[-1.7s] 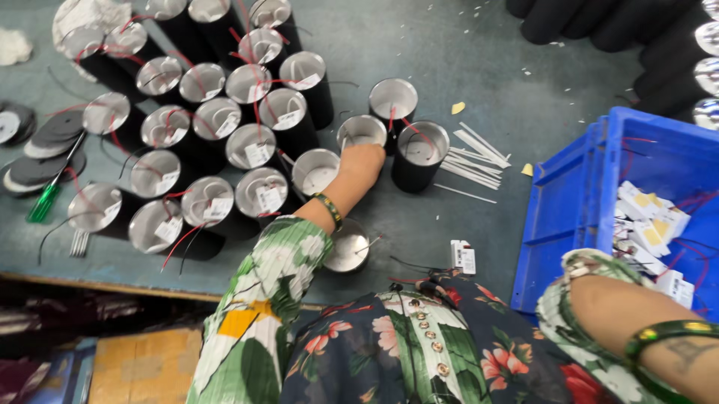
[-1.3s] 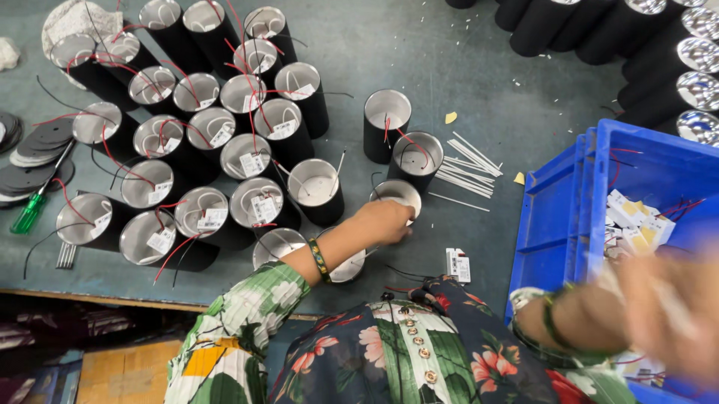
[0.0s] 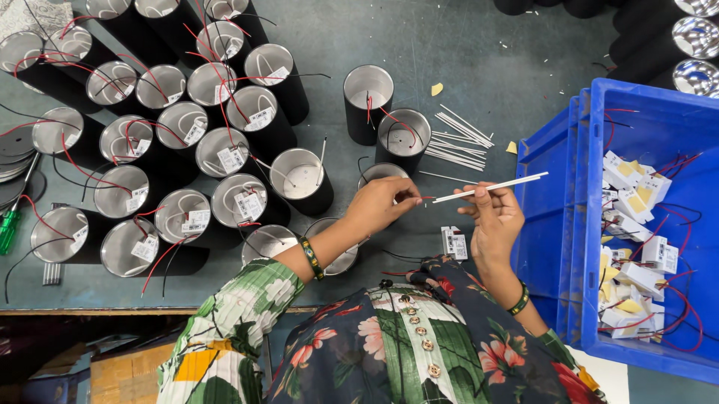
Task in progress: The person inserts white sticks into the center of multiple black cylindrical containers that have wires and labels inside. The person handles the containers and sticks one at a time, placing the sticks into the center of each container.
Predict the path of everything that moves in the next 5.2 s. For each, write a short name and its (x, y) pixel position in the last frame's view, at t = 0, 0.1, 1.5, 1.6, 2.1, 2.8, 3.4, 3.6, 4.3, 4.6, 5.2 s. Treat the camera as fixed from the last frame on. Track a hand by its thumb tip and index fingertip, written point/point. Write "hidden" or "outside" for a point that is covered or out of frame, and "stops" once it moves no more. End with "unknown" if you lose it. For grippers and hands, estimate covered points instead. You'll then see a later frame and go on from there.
thin white stick: (486, 189) (488, 188) (459, 198) (455, 199) (441, 182) (431, 190) (424, 179) (422, 168) (402, 174) (392, 187) (400, 173)
thin white stick: (500, 185) (501, 184) (483, 201) (475, 201) (460, 171) (422, 182) (438, 171) (426, 181) (431, 194) (427, 198) (427, 200)
left hand: (420, 203)/(416, 199) (420, 203)/(416, 199) (420, 201)/(416, 198) (419, 203)/(416, 198) (407, 201)/(407, 197) (401, 200)/(404, 188) (400, 201)/(404, 174) (396, 200)/(396, 187) (394, 204)/(394, 196) (384, 205)/(386, 198) (401, 195)/(385, 190)
right hand: (481, 188)/(481, 186) (481, 188)/(481, 185) (442, 199)/(443, 194) (434, 198)/(434, 194) (426, 190)/(428, 185) (409, 194)/(410, 189) (407, 195)/(408, 190) (416, 188)/(412, 185) (420, 199)/(416, 196) (416, 203)/(412, 199) (416, 205)/(412, 202)

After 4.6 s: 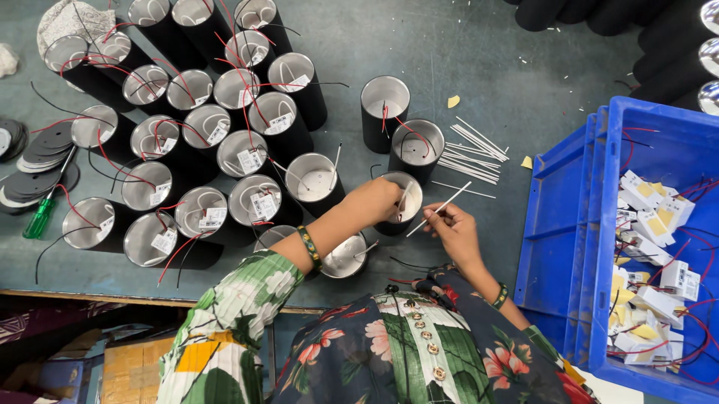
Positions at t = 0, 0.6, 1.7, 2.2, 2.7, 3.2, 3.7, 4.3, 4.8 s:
thin white stick: (404, 196) (414, 182) (430, 195) (437, 215) (437, 193) (435, 192) (435, 202) (437, 200) (429, 192)
thin white stick: (439, 209) (440, 210) (438, 197) (443, 222) (450, 194) (446, 194) (446, 200) (454, 198) (476, 202)
left hand: (396, 213)/(398, 207) (413, 204)/(398, 199) (413, 214)/(415, 210) (414, 217)/(415, 212) (410, 215)/(411, 210) (412, 208)/(411, 205) (410, 208)/(412, 206) (417, 208)/(415, 199) (408, 207)/(412, 199)
right hand: (428, 213)/(425, 209) (428, 215)/(424, 212) (428, 203)/(425, 187) (427, 220)/(425, 208) (419, 199)/(430, 198) (420, 197)/(429, 197) (424, 199)/(424, 191) (427, 204)/(435, 184) (465, 211)/(458, 201)

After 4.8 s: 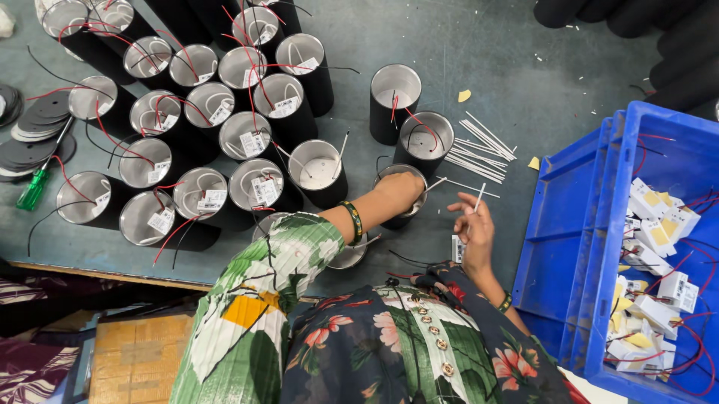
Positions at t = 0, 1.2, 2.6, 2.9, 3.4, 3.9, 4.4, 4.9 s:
thin white stick: (431, 186) (432, 188) (434, 193) (430, 197) (423, 208) stops
thin white stick: (479, 200) (485, 212) (478, 176) (461, 176) (527, 161) (501, 164) (490, 169) (493, 168)
left hand: (409, 200)/(413, 192) (417, 206)/(418, 197) (420, 203)/(420, 197) (421, 208)/(417, 200) (408, 174)/(397, 166) (402, 165)/(405, 158) (427, 190)/(428, 185) (430, 188)/(429, 183)
right hand: (467, 208)/(460, 198) (477, 205)/(471, 203) (459, 187)/(458, 186) (449, 188)/(455, 190) (516, 177)/(496, 173) (475, 175)/(468, 171) (466, 169)/(463, 166) (462, 171)/(461, 166)

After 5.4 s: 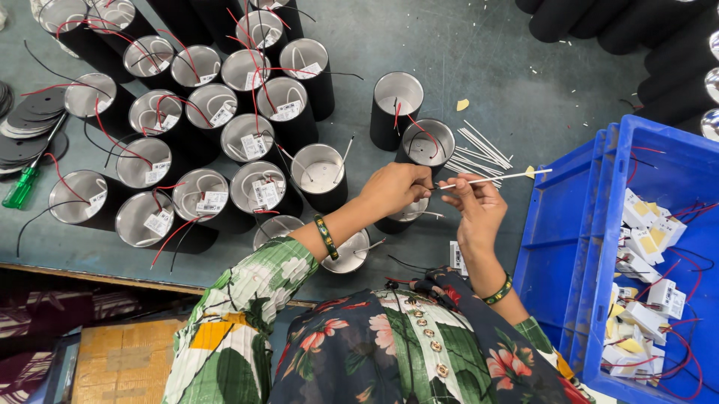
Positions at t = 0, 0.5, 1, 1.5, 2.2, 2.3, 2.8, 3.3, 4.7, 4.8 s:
thin white stick: (494, 178) (493, 179) (480, 182) (470, 187) (453, 162) (455, 163) (452, 170) (450, 182) (436, 174) (429, 174)
left hand: (429, 194)/(425, 189) (431, 193)/(426, 188) (427, 199)/(431, 186) (410, 194)/(417, 191) (426, 177)/(430, 170) (427, 174)/(431, 168) (414, 181)/(412, 178) (397, 190)/(399, 183) (419, 185)/(416, 174) (406, 187)/(408, 175)
right hand: (461, 179)/(461, 175) (459, 179)/(458, 176) (445, 185)/(450, 184) (436, 186)/(438, 179) (436, 171)/(439, 165) (438, 169)/(440, 164) (429, 177)/(431, 170) (414, 182)/(421, 178) (434, 191)/(434, 183) (431, 198)/(430, 192)

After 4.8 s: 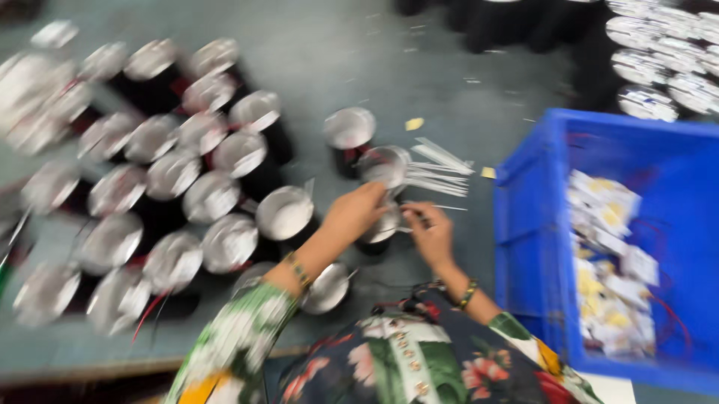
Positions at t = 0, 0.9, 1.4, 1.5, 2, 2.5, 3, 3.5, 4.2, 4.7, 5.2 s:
thin white stick: (399, 193) (339, 200) (373, 198) (369, 198) (378, 202) (333, 212) (337, 209) (330, 214) (322, 202) (343, 198) (347, 202)
left hand: (381, 209)/(380, 197) (347, 219)/(350, 214) (376, 216)/(368, 207) (373, 214)/(373, 203) (375, 211)/(366, 206) (334, 214)/(341, 208) (347, 220)/(340, 211) (333, 220)/(331, 214) (331, 207)/(336, 200) (350, 209)/(337, 202) (351, 209)/(355, 200)
right hand: (406, 214)/(405, 209) (398, 244)/(398, 238) (420, 238)/(416, 231) (419, 236)/(415, 230) (418, 235)/(415, 229) (397, 236)/(396, 229) (403, 241)/(402, 235) (389, 240)/(389, 234) (394, 255)/(394, 248) (423, 356)/(415, 339) outside

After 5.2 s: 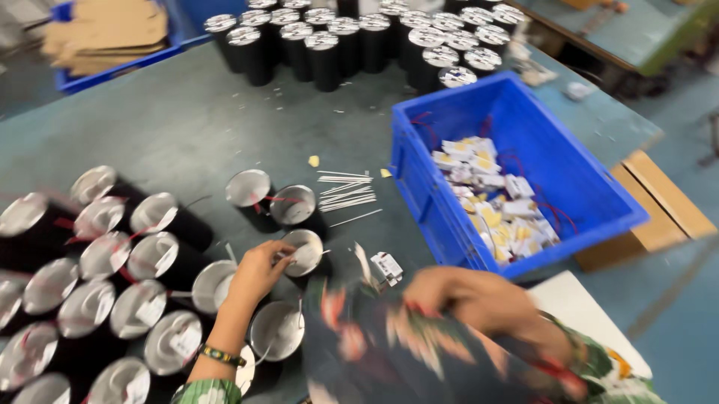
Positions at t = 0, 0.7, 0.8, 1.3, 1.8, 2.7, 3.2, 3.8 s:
black cylindrical container with wires: (303, 257) (303, 257) (303, 257) (303, 257) (303, 257) (303, 257) (307, 257) (267, 247)
thin white stick: (324, 252) (324, 252) (324, 252) (324, 252) (324, 252) (324, 252) (324, 252) (281, 223)
thin white stick: (284, 257) (263, 263) (261, 260) (285, 250) (309, 240) (312, 236) hidden hidden
left hand: (291, 262)/(291, 252) (272, 263)/(273, 253) (264, 264)/(266, 259) (285, 256)/(277, 247) (315, 248)/(306, 247) (320, 243)/(310, 245) (326, 267)/(320, 248) (284, 257)/(284, 258)
right hand: (516, 363)/(465, 354) (674, 336)/(636, 346) (680, 346)/(644, 355) (614, 336)/(583, 340) (516, 265)/(491, 272) (419, 264)/(403, 241) (375, 218)/(364, 205) (374, 203)/(374, 196)

